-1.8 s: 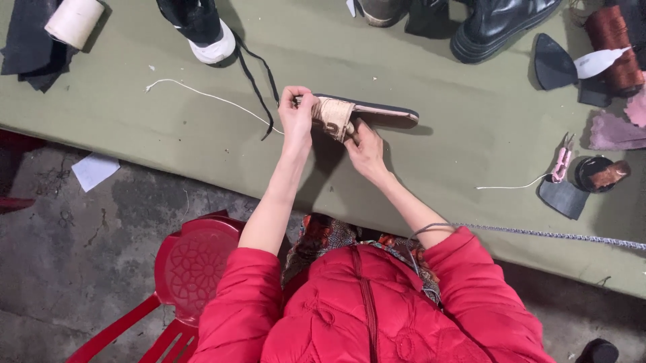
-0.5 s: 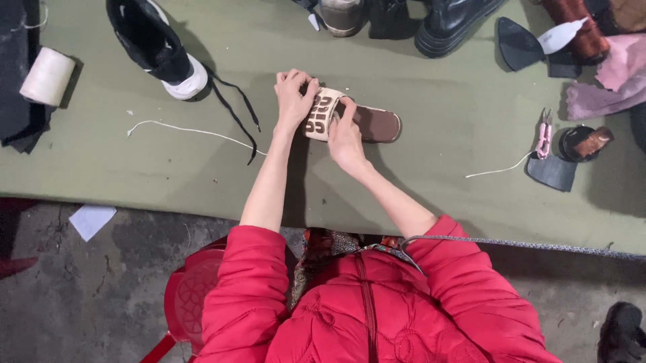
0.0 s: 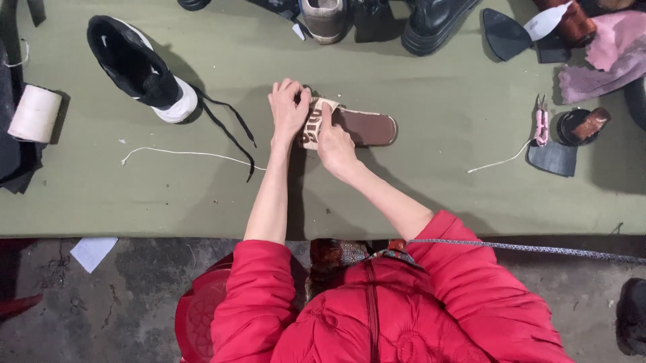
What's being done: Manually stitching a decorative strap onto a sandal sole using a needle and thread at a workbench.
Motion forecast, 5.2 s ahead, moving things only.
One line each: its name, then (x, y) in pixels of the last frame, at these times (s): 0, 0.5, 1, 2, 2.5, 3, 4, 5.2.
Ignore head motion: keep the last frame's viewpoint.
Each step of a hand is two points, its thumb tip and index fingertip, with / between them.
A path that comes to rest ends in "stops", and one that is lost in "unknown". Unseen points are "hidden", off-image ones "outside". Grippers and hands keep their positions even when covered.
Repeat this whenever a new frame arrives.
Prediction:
left hand: (308, 90)/(304, 101) (307, 92)/(303, 99) (305, 90)/(301, 99) (292, 90)/(297, 97) (304, 130)/(298, 127) (294, 136)/(289, 135) (299, 119)/(291, 112) (299, 104)/(293, 104)
right hand: (326, 138)/(324, 105) (324, 121)/(317, 96) (331, 126)/(322, 104) (326, 127)/(319, 108) (325, 148)/(326, 130) (322, 147)/(338, 140) (332, 142)/(332, 138) (323, 133)/(324, 125)

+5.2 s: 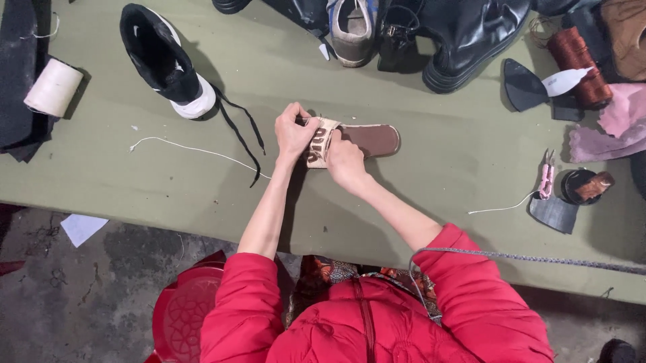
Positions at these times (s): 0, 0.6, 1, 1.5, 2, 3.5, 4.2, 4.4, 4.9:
brown slide sandal with beige lettered strap: (344, 139) (346, 139) (344, 153) (356, 141) stops
left hand: (314, 121)/(308, 120) (313, 121)/(308, 119) (292, 135)/(298, 127) (313, 152)/(311, 145) (333, 148)/(328, 148) (323, 120)/(320, 125) (322, 130)/(320, 138) (317, 136)/(318, 137) (321, 136)/(321, 135)
right hand: (332, 152)/(335, 144) (332, 142)/(331, 138) (334, 172)/(332, 159) (355, 161)/(358, 136) (352, 163)/(355, 139) (357, 172)/(354, 142) (358, 170)/(356, 141) (353, 164)/(356, 140) (354, 161)/(359, 138)

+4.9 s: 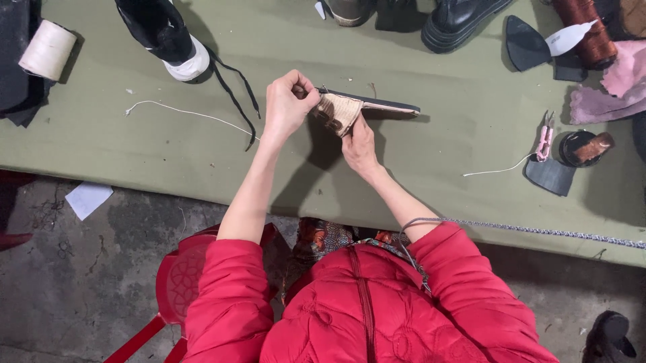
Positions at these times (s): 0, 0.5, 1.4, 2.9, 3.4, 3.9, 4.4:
brown slide sandal with beige lettered strap: (354, 108) (355, 106) (354, 105) (362, 91) stops
left hand: (314, 97)/(313, 95) (305, 85)/(306, 83) (275, 62)/(274, 78) (326, 66)/(320, 48) stops
right hand: (348, 128)/(353, 103) (349, 125)/(348, 103) (349, 127)/(350, 103) (353, 110)/(359, 88) (352, 103)/(359, 95) (349, 100)/(352, 96) (348, 104)/(360, 105)

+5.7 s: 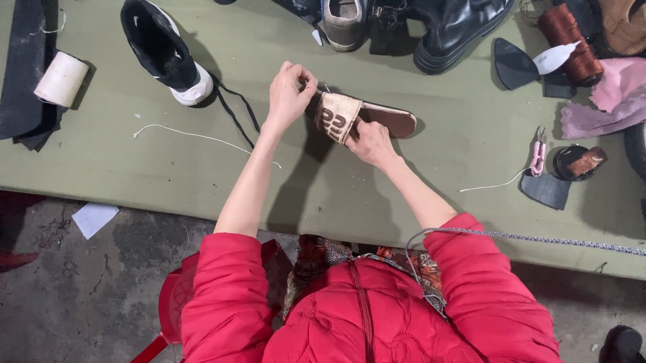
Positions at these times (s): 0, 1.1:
right hand: (345, 134)/(356, 130) (350, 133)/(368, 142)

